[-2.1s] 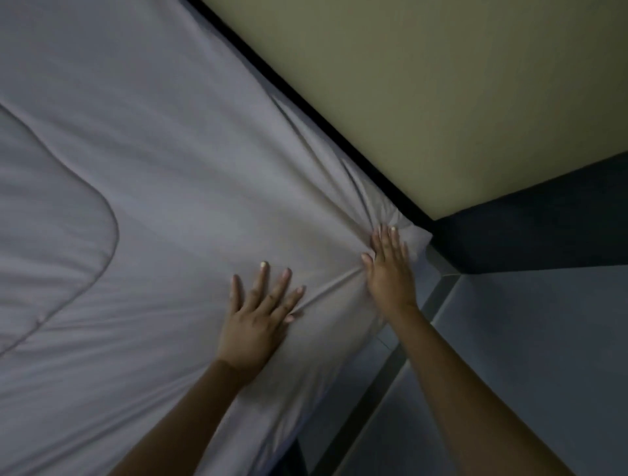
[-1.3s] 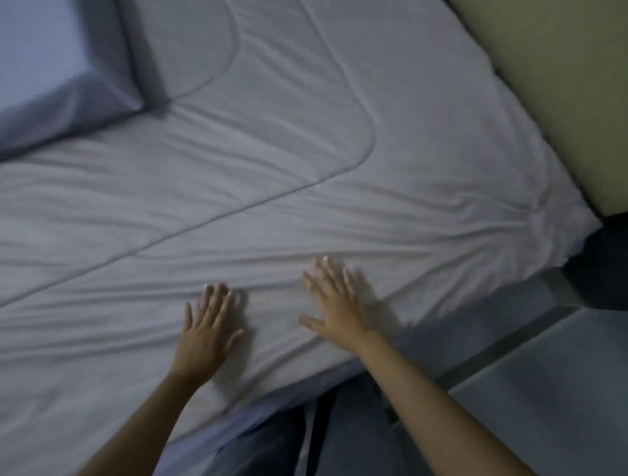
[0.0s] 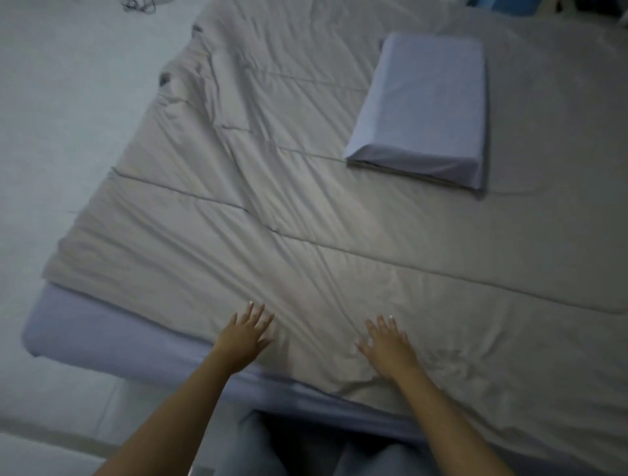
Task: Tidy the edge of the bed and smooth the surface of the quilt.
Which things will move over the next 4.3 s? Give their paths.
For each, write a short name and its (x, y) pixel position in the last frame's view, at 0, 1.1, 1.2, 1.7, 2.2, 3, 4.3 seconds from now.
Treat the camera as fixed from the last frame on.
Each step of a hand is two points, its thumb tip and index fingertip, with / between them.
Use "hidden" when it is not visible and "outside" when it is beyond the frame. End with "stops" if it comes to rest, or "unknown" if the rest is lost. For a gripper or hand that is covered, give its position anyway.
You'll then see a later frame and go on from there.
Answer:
beige quilt: (363, 216) (216, 188) (217, 192) (223, 182) (359, 199) stops
left hand: (270, 333)/(271, 308) (86, 269)/(106, 246) (88, 275)/(110, 257) outside/(35, 310) (26, 244)/(47, 225) outside outside/(78, 3)
right hand: (355, 337)/(366, 315) (129, 288)/(150, 262) (136, 287)/(152, 265) (92, 320)/(109, 313) (127, 285)/(165, 281) outside/(33, 258) (75, 51)/(101, 78)

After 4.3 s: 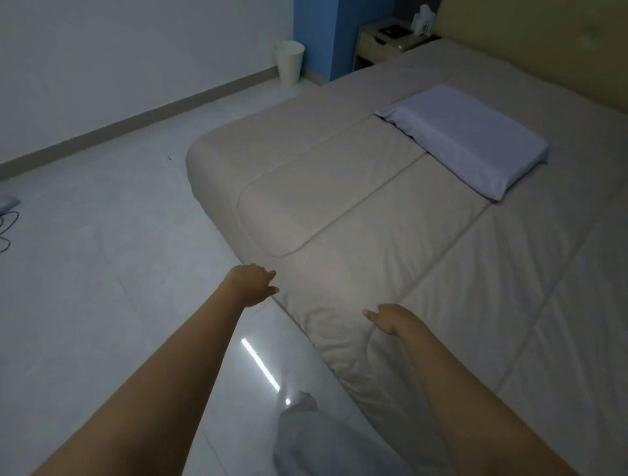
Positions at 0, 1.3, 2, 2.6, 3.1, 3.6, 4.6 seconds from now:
beige quilt: (432, 231) (348, 159) (334, 120) (311, 109) (318, 99) (347, 113) (413, 47)
left hand: (278, 285)/(272, 269) (267, 207)/(272, 208) (235, 118)/(246, 121) (219, 121)/(222, 127) (272, 85)/(280, 92) (328, 94)/(331, 102) (394, 39)/(400, 45)
right hand: (361, 308)/(381, 309) (313, 237)/(336, 237) (241, 157)/(259, 167) (221, 137)/(229, 155) (259, 107)/(263, 121) (302, 108)/(308, 117) (358, 59)/(359, 70)

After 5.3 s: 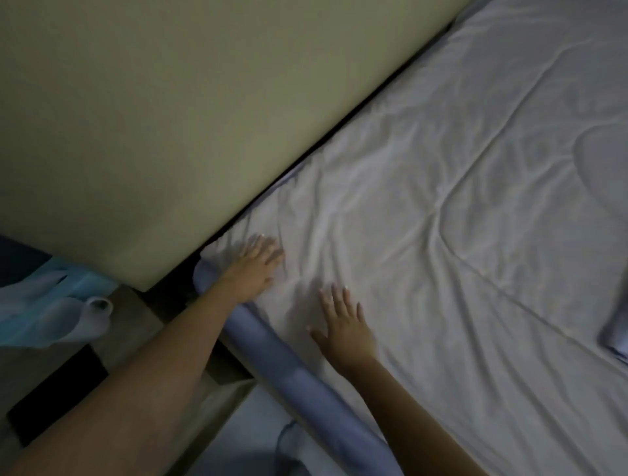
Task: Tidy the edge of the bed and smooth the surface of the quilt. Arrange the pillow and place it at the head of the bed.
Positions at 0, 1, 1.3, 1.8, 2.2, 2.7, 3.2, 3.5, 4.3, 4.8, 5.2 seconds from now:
beige quilt: (451, 245) (466, 276) (571, 348) outside outside outside stops
left hand: (275, 279)/(282, 252) (341, 290)/(324, 272) (546, 455)/(537, 413) outside outside outside outside (610, 391)/(586, 384) outside outside outside
right hand: (309, 322)/(323, 290) (424, 365)/(430, 342) outside outside outside outside outside outside outside outside outside

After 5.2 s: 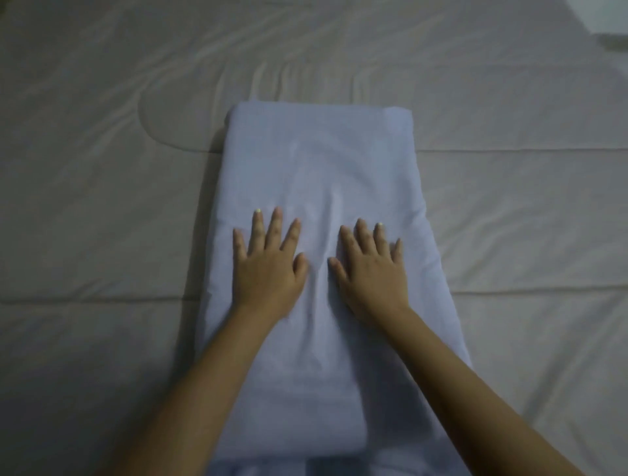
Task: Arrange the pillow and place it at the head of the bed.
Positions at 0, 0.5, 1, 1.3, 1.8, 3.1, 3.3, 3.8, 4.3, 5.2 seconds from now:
lavender pillow: (322, 285) (322, 285) (322, 285) (322, 285) (322, 285) (322, 285) (322, 285) (322, 285) (322, 285) (226, 273)
left hand: (302, 257)/(294, 226) (305, 137)/(288, 100) (293, 105)/(281, 74) (293, 102)/(279, 67) (302, 226)/(293, 197) (288, 111)/(273, 73) (297, 158)/(287, 137) (295, 213)/(272, 188) (252, 261)/(210, 238) (18, 247)/(26, 209)
right hand: (335, 255)/(351, 222) (363, 134)/(386, 103) (360, 104)/(385, 74) (380, 109)/(403, 86) (354, 232)/(370, 196) (359, 116)/(383, 86) (340, 158)/(351, 138) (357, 222)/(388, 191) (378, 259)/(426, 250) (177, 263)/(239, 254)

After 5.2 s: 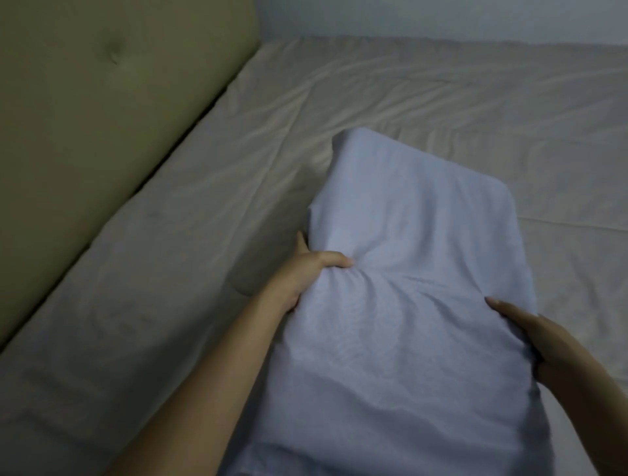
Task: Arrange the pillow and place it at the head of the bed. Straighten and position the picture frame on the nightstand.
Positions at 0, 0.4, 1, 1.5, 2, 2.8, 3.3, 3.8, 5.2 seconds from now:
lavender pillow: (407, 309) (208, 253) (117, 229) (116, 241) (110, 227) (45, 360) stops
left hand: (356, 261)/(316, 228) (101, 188)/(96, 153) (14, 153)/outside (23, 219)/outside (1, 257)/outside outside outside outside outside
right hand: (484, 301)/(480, 300) (231, 235)/(249, 242) (144, 236)/(163, 231) (103, 285)/(154, 273) (96, 335)/(144, 303) outside outside outside outside

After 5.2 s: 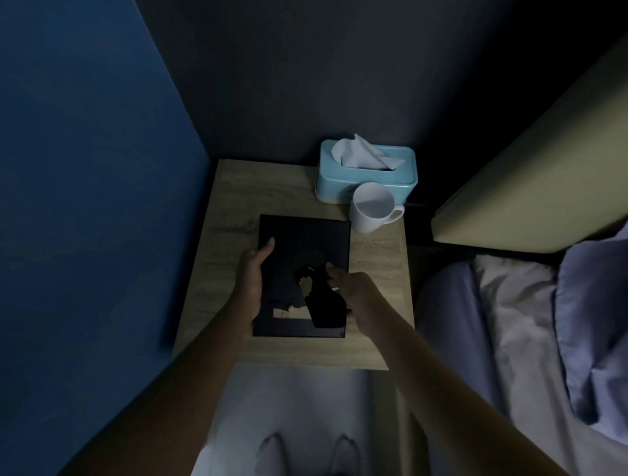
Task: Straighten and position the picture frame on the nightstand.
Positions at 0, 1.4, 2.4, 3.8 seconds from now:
picture frame with black back: (302, 276) (338, 291) (316, 251) (307, 275)
left hand: (280, 236)/(285, 242) (253, 244)/(317, 242) (252, 235)/(272, 230) (256, 293)/(263, 272)
right hand: (323, 263)/(327, 282) (350, 262)/(332, 264) (382, 240)/(345, 242) (362, 283)/(337, 279)

